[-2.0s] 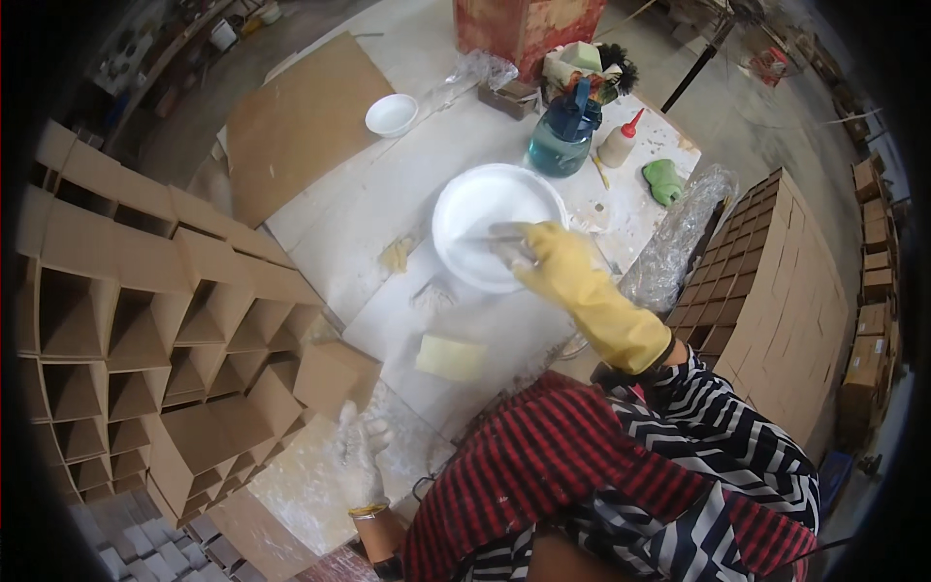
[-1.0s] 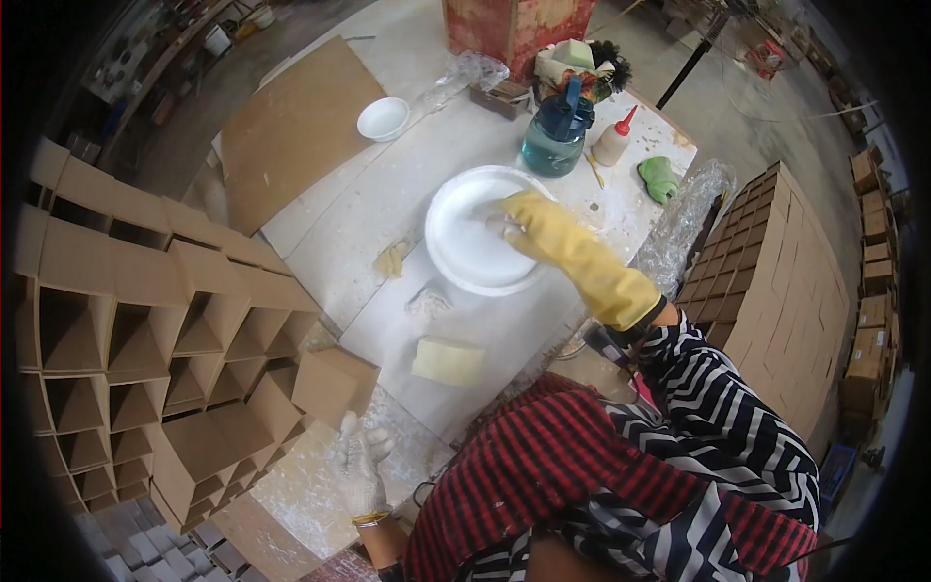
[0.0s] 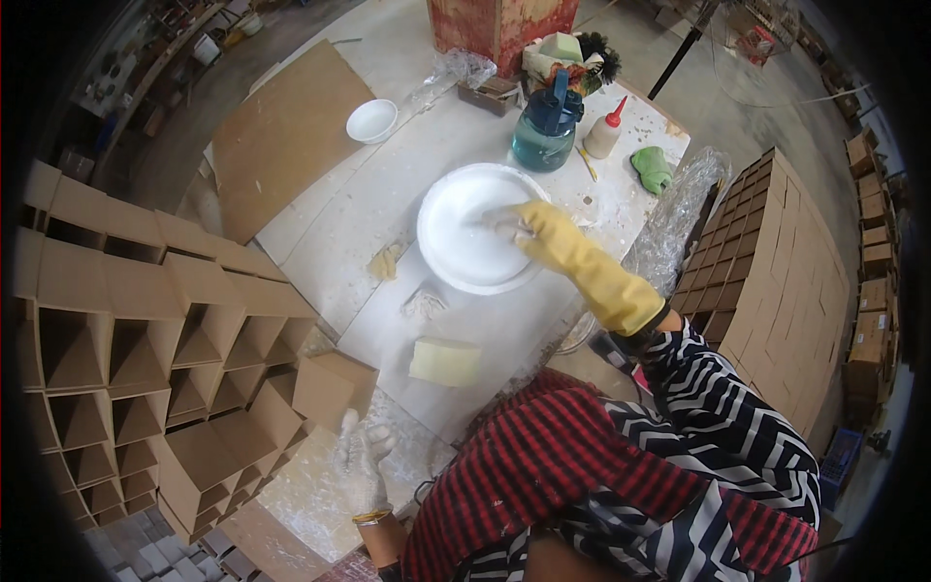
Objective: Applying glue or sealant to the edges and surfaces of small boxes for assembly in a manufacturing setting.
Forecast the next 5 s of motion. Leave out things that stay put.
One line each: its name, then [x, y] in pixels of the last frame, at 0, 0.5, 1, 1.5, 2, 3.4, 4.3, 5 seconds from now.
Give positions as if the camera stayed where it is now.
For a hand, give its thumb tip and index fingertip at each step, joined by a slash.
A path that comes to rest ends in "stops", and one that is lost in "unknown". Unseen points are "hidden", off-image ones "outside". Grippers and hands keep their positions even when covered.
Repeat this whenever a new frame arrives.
flat white-coated stirring stick: [492, 221] [534, 208] [522, 239] [503, 233] [509, 193] [523, 234] [506, 171] [502, 175]
left hand: [359, 431]/[352, 414] [374, 434]/[353, 414] [370, 432]/[351, 414] [358, 427]/[352, 410] [358, 427]/[352, 410] [354, 430]/[352, 414] [371, 433]/[359, 419] [367, 442]/[368, 431]
right hand: [512, 228]/[498, 212] [558, 222]/[541, 207] [555, 245]/[539, 234] [523, 243]/[507, 229] [559, 203]/[544, 186] [558, 242]/[538, 227] [564, 171]/[550, 167] [580, 167]/[565, 165]

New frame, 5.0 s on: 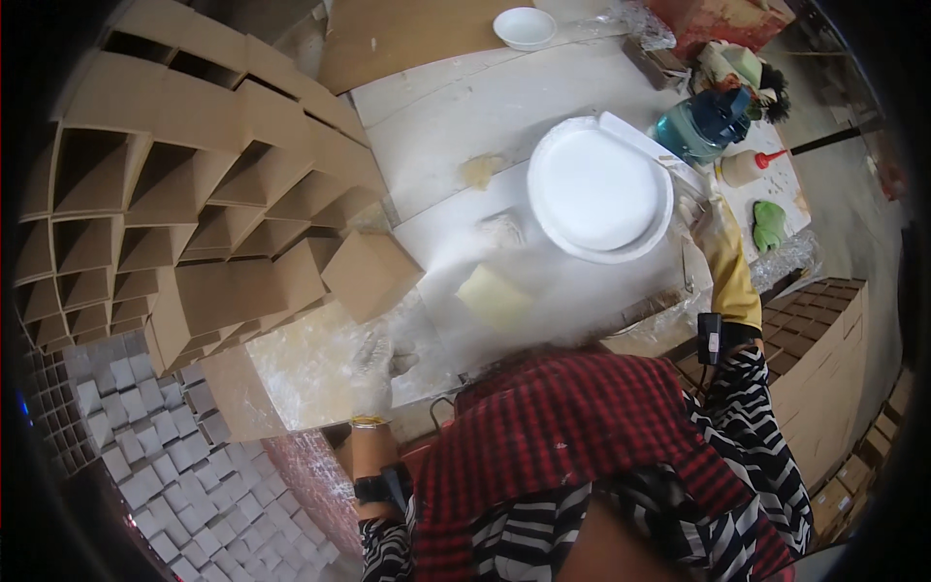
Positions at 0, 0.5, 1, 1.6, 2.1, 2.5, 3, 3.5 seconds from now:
pale yellow sponge: [495, 298] [495, 298] [498, 292] [530, 261] [474, 256] [438, 273] [451, 298] [482, 296]
small open fiberboard box: [371, 275] [371, 275] [375, 270] [442, 266] [471, 270] [476, 258] stops
left hand: [384, 332]/[389, 321] [346, 325]/[354, 318] [368, 301]/[348, 280] [402, 269]/[412, 254] [439, 264]/[450, 248] [440, 266]/[445, 246] [445, 263]/[451, 246] [445, 260]/[454, 246]
right hand: [718, 183]/[703, 172] [728, 204]/[712, 192] [513, 319]/[509, 253] [529, 274]/[544, 217] [489, 277]/[474, 232] [449, 298]/[440, 254] [460, 319]/[451, 273] [506, 304]/[474, 273]

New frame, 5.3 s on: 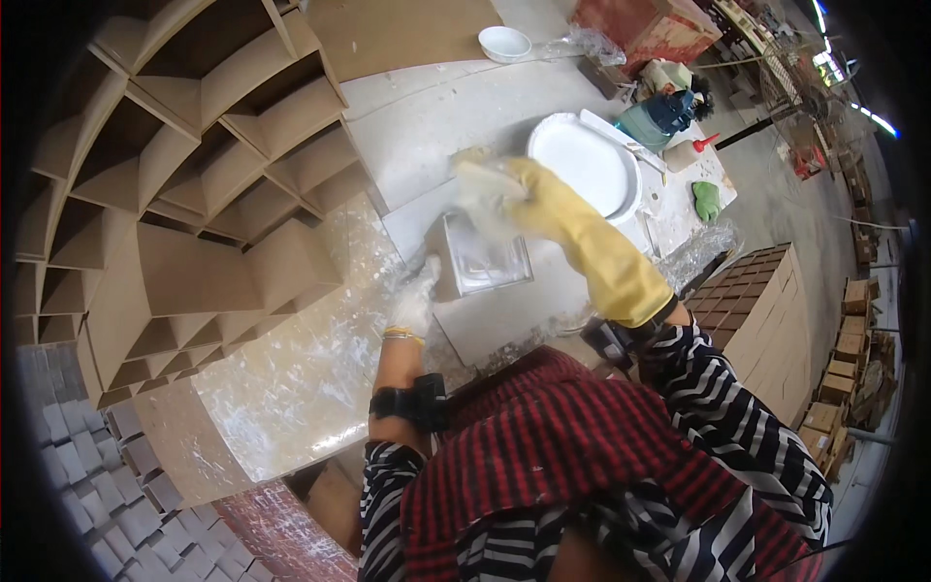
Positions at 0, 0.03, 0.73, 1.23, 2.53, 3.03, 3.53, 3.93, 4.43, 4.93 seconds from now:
pale yellow sponge: [486, 194] [483, 191] [519, 214] [561, 231] [550, 282] [555, 305] [531, 251] [498, 231] [496, 301] [542, 198]
small open fiberboard box: [480, 252] [479, 253] [477, 253] [484, 266] [482, 258] [481, 260] [484, 262] [487, 260] [480, 257] [450, 236]
left hand: [432, 258]/[425, 253] [433, 257]/[427, 252] [428, 257]/[429, 245] [437, 258]/[442, 250] [433, 254]/[431, 247] [434, 255]/[439, 249] [436, 253]/[437, 245] [439, 254]/[438, 247] [436, 256]/[445, 251] [479, 270]/[474, 238]
right hand: [481, 213]/[466, 192] [485, 202]/[467, 178] [536, 220]/[521, 185] [575, 246]/[565, 201] [567, 298]/[533, 269] [568, 327]/[537, 289] [554, 252]/[545, 234] [521, 238]/[510, 208] [512, 301]/[474, 289] [543, 209]/[539, 169]

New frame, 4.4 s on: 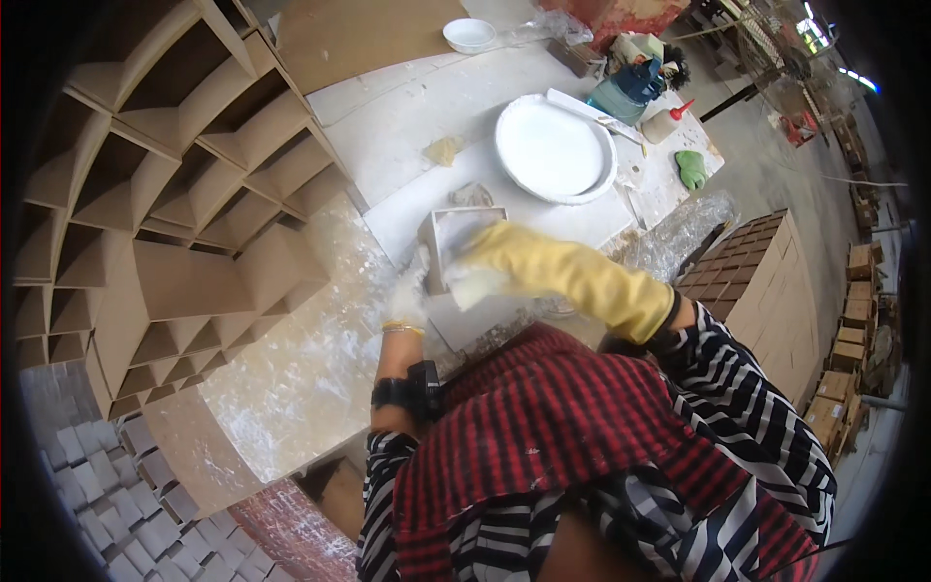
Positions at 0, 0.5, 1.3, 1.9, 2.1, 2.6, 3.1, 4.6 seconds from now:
pale yellow sponge: [474, 282] [508, 179] [471, 238] [425, 288] [393, 244] [390, 274] [376, 210] [481, 256]
small open fiberboard box: [464, 244] [428, 225] [434, 234] [445, 232] [447, 257] [434, 241] stops
left hand: [421, 247]/[431, 242] [459, 255]/[451, 225] [461, 285]/[412, 230] [440, 295]/[413, 264] [465, 293]/[405, 261] [458, 298]/[408, 262] [432, 258]/[380, 244] [423, 255]/[373, 242]
right hand: [490, 282]/[450, 271] [509, 189]/[503, 152] [491, 242]/[464, 213] [450, 285]/[419, 274] [414, 252]/[390, 227] [417, 263]/[397, 247] [391, 199]/[374, 192] [502, 254]/[478, 233]

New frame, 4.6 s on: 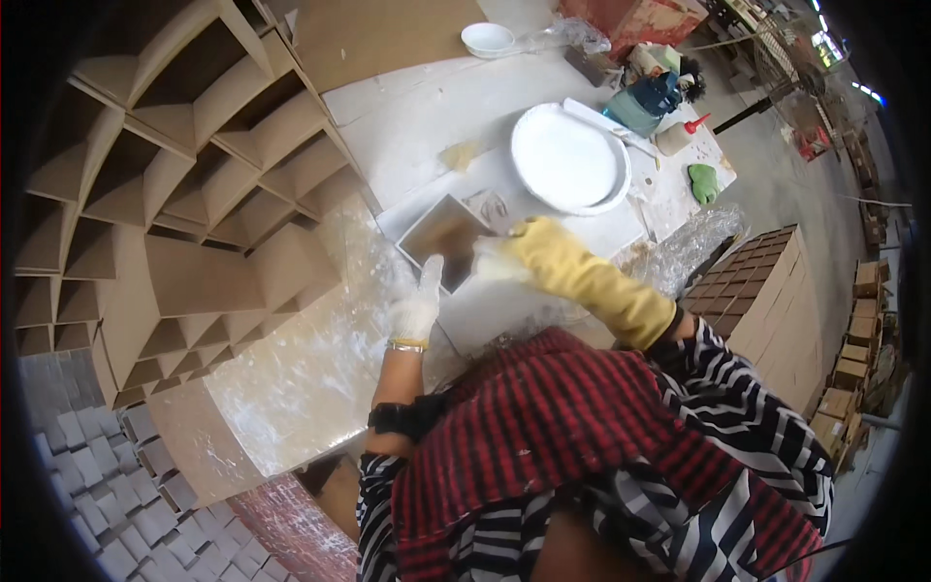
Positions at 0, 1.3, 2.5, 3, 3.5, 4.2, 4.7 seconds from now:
pale yellow sponge: [498, 263] [612, 143] [403, 228] [413, 144] [345, 349] [414, 196] [418, 379]
small open fiberboard box: [448, 244] [457, 234] [432, 245] [398, 254] [321, 234] [366, 256] [380, 261]
left hand: [439, 257]/[389, 241] [410, 230]/[434, 219] [384, 222]/[414, 195] [343, 257]/[369, 217] [311, 251]/[318, 220] [281, 256]/[312, 212] [317, 270]/[388, 214]
right hand: [518, 263]/[496, 240] [612, 150]/[605, 128] [433, 228]/[396, 196] [431, 168]/[412, 109] [385, 325]/[331, 299] [448, 213]/[402, 152] [432, 321]/[347, 327]

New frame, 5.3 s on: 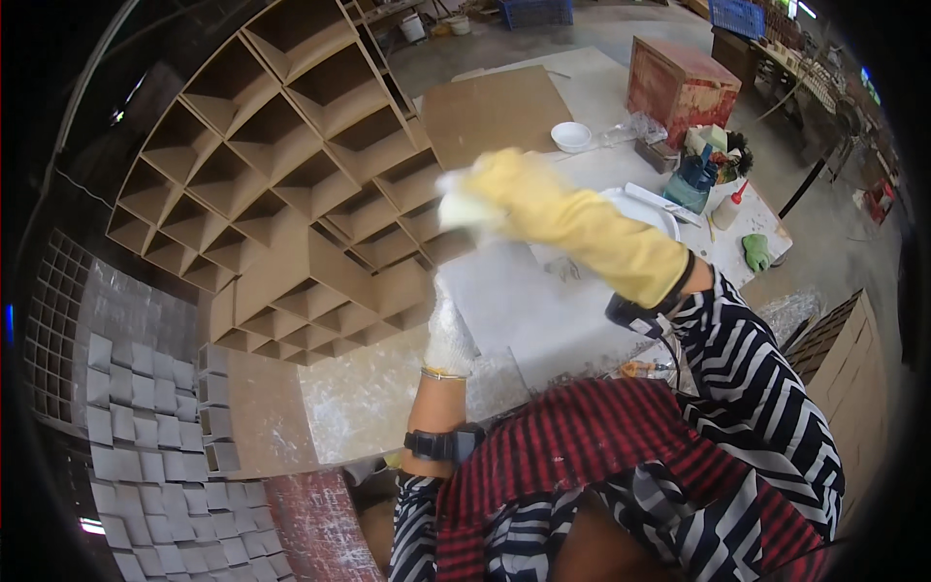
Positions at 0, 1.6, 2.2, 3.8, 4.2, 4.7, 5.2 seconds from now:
pale yellow sponge: [468, 211] [532, 174] [523, 213] [496, 226] [495, 266] [469, 240] [460, 231]
small open fiberboard box: [489, 297] [443, 275] [435, 275] [444, 269] [453, 280] [479, 298] [503, 306]
left hand: [432, 267]/[467, 255] [389, 278]/[413, 242] [411, 291]/[425, 272] [394, 272]/[423, 249] [407, 266]/[444, 245] [420, 276]/[463, 267] [458, 280]/[483, 280]
right hand: [485, 224]/[459, 199] [531, 183]/[530, 129] [527, 219]/[509, 163] [514, 256]/[492, 205] [507, 278]/[472, 241] [486, 257]/[452, 221] [485, 255]/[448, 221]

